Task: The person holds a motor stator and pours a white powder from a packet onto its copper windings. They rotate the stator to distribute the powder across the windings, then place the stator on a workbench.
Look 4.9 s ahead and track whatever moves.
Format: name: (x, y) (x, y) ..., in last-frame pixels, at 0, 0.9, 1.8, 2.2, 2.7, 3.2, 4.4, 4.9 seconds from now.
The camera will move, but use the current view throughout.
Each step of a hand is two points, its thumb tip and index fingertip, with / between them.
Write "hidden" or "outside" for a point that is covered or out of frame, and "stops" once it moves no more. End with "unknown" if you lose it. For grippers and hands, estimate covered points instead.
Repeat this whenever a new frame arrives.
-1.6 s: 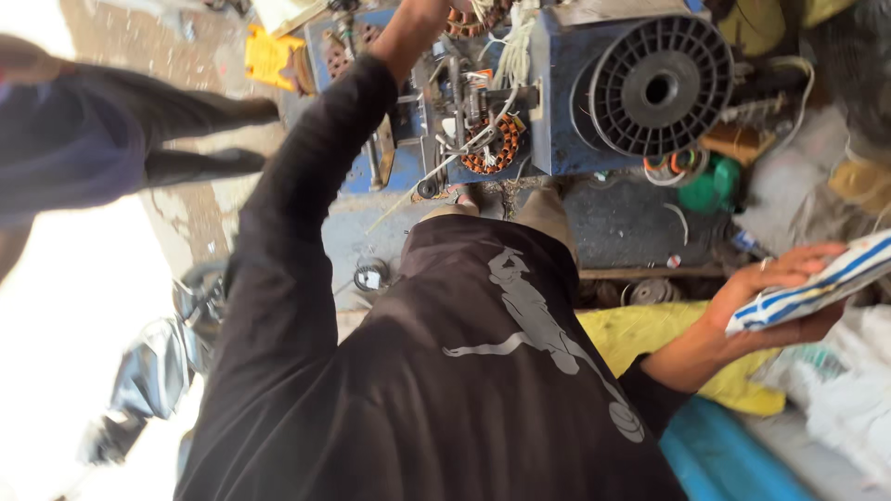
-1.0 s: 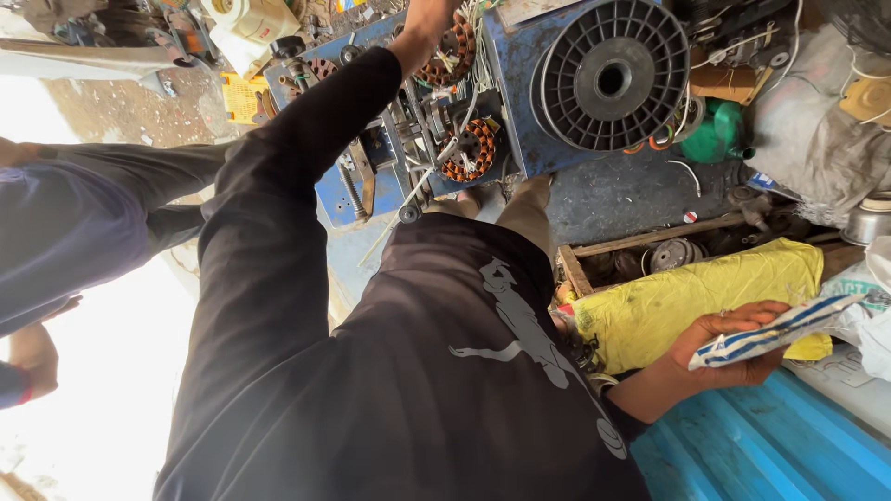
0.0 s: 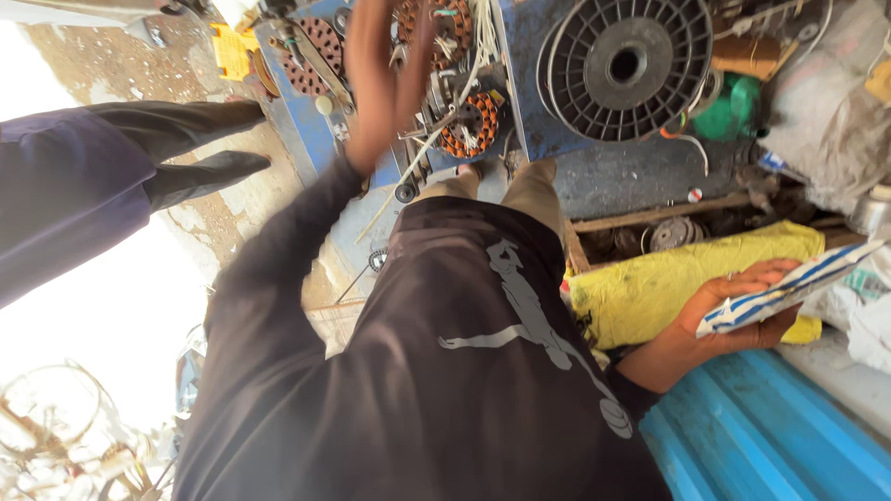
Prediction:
motor stator with copper windings and wired shaft: (466, 124) (474, 110) (614, 146) (614, 77) (559, 68) (552, 53) (544, 41) (544, 40)
white and blue plastic packet: (789, 289) (871, 157) outside (865, 30) (727, 11) (712, 23) (692, 37) (690, 39)
left hand: (423, 43)/(416, 13) (462, 109)/(457, 100) (591, 164)/(590, 135) (635, 53)/(619, 45) (572, 150)/(509, 18) (570, 121)/(498, 44) (572, 127)/(502, 18) (573, 124)/(512, 16)
right hand: (795, 308)/(791, 272) outside outside (890, 66)/outside (733, 35)/outside (697, 52)/outside (674, 61)/(800, 6) (674, 62)/(806, 3)

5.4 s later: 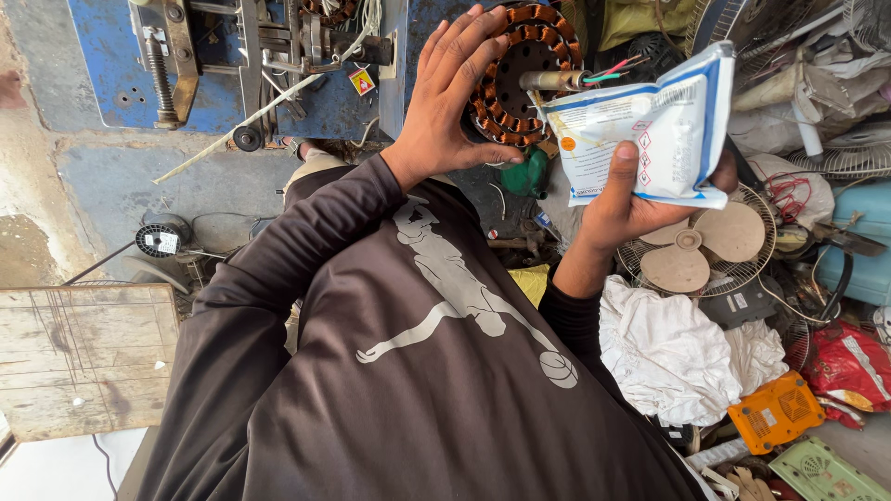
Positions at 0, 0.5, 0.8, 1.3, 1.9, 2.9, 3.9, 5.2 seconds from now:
white and blue plastic packet: (642, 132) (650, 133) (653, 131) (661, 138) (655, 131) (647, 121) (654, 133) (661, 121)
right hand: (631, 152)/(722, 143) (638, 151)/(730, 145) (643, 151)/(738, 145) (651, 155)/(742, 148) (645, 151)/(731, 139) (638, 144)/(729, 133) (642, 154)/(726, 140) (649, 144)/(739, 133)

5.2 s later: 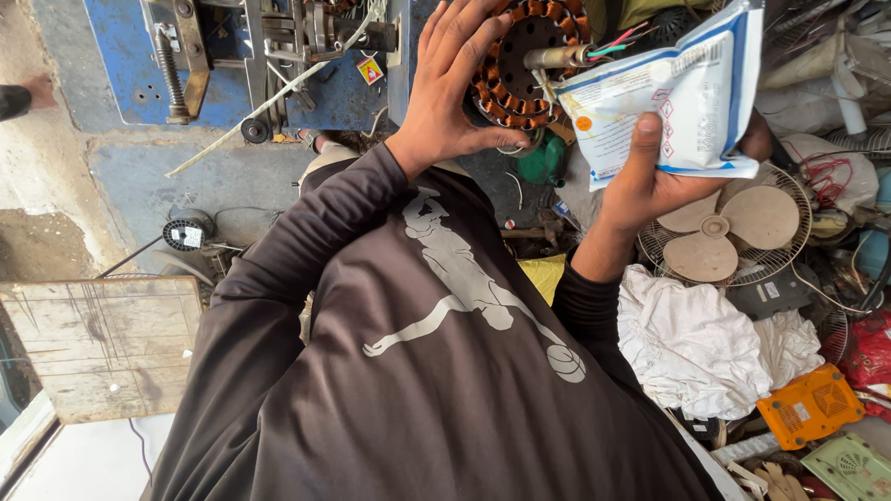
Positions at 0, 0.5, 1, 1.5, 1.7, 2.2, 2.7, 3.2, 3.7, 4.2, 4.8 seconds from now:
motor stator with copper windings and wired shaft: (529, 58) (528, 59) (529, 57) (537, 67) (526, 65) (548, 52) (563, 42) (565, 39) (566, 35) stops
white and blue plastic packet: (664, 103) (657, 121) (660, 126) (690, 100) (698, 83) (738, 31) outside outside outside outside outside
left hand: (522, 143)/(500, 18) (522, 147)/(500, 21) (522, 146)/(502, 17) (535, 154)/(497, 24) (532, 157)/(466, 37) (551, 143)/(472, 53) (565, 134)/(496, 53) (569, 128)/(497, 47) stops
right hand: (651, 128)/(749, 112) (648, 142)/(738, 122) (647, 152)/(733, 135) (678, 120)/(777, 100) (688, 114)/(787, 85) (727, 69)/(823, 4) (763, 29)/outside (772, 20)/outside outside outside outside

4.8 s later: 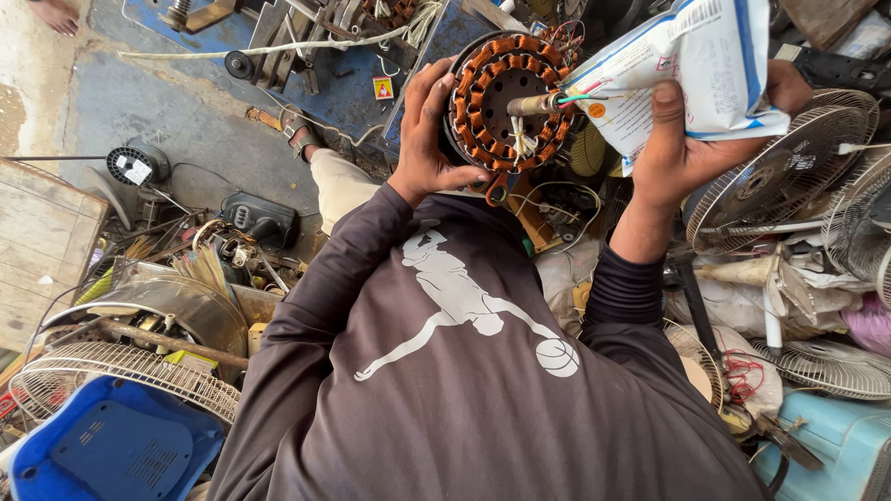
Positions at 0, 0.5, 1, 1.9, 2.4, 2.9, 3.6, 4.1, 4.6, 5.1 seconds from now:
motor stator with copper windings and wired shaft: (510, 103) (512, 102) (518, 104) (530, 108) (520, 100) (520, 100) (520, 100) (529, 102) (526, 108) (528, 114)
white and blue plastic packet: (672, 77) (671, 72) (645, 45) (653, 19) (644, 8) outside (659, 10) (652, 4) (653, 11) (646, 12)
left hand: (488, 177)/(447, 74) (490, 176)/(449, 73) (494, 177)/(454, 73) (506, 184)/(470, 79) (636, 178)/(642, 87) (643, 161)/(658, 77) (621, 148)/(636, 70) (512, 191)/(460, 57) stops
right hand: (662, 95)/(744, 64) (657, 88)/(734, 60) (631, 60)/(712, 29) (646, 50)/(732, 11) (646, 44)/outside (648, 35)/outside (649, 42)/(731, 6) (642, 40)/outside (646, 46)/outside (641, 41)/outside

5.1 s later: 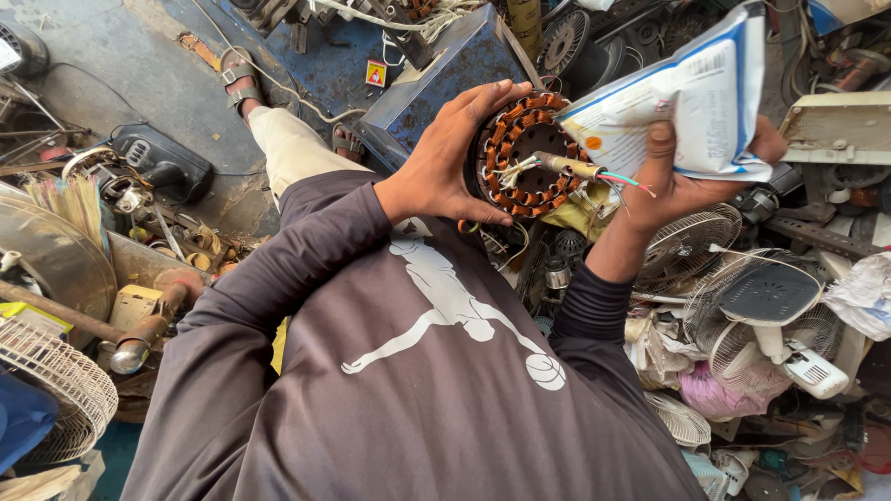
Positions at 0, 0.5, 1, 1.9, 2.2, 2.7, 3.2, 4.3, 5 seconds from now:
motor stator with copper windings and wired shaft: (533, 154) (535, 158) (538, 158) (536, 159) (537, 159) (551, 168) stops
white and blue plastic packet: (668, 104) (672, 109) (668, 108) (659, 103) (645, 99) (652, 88) (650, 72) (644, 65) (637, 70)
left hand: (506, 222)/(502, 77) (503, 223)/(516, 76) (506, 224)/(520, 79) (505, 227)/(517, 80) (505, 224)/(517, 79) (552, 132)/(559, 27) (615, 112)/(616, 50) (607, 109)/(599, 65) (600, 100)/(589, 66)
right hand: (661, 129)/(742, 117) (667, 136)/(736, 123) (658, 135)/(733, 114) (654, 130)/(721, 113) (632, 115)/(704, 109) (628, 112)/(711, 80) (624, 107)/(700, 62) (613, 100)/(699, 26) (615, 80)/(638, 62)

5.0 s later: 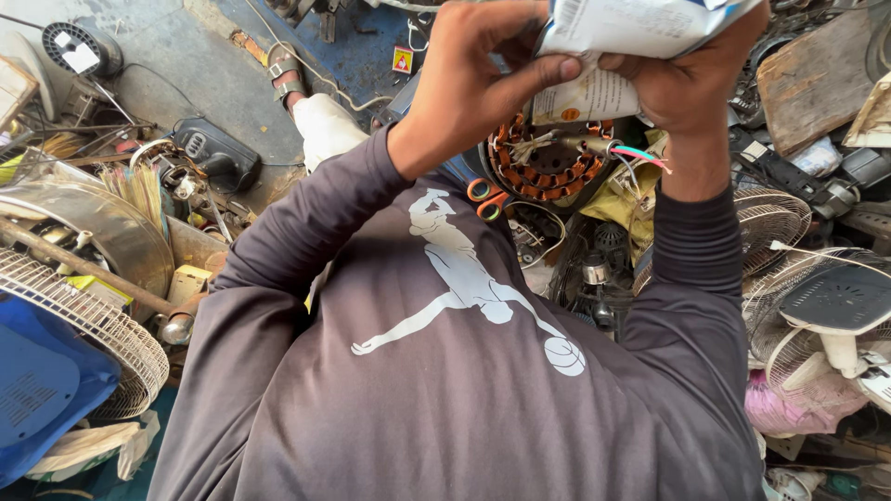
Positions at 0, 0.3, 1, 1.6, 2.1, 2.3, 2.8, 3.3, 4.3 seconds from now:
motor stator with copper windings and wired shaft: (547, 149) (547, 149) (547, 149) (503, 130) stops
white and blue plastic packet: (624, 33) (634, 31) (688, 96) (634, 69) (645, 70) (649, 70) (665, 81) (659, 78) (639, 127)
left hand: (576, 65)/(566, 29) (584, 61)/(572, 21) (436, 102)/(436, 61) (439, 64)/(454, 50) (440, 90)/(457, 69) (437, 90)/(456, 71) (433, 85)/(452, 67) (426, 68)/(447, 52) (622, 106)/(652, 74)
right hand: (601, 45)/(625, 24) (610, 68)/outside (698, 108)/(741, 93) (628, 82)/(706, 74) (627, 74)/(703, 64) (628, 72)/(702, 59) (643, 76)/(720, 70) (635, 75)/(706, 81) (608, 127)/(683, 119)

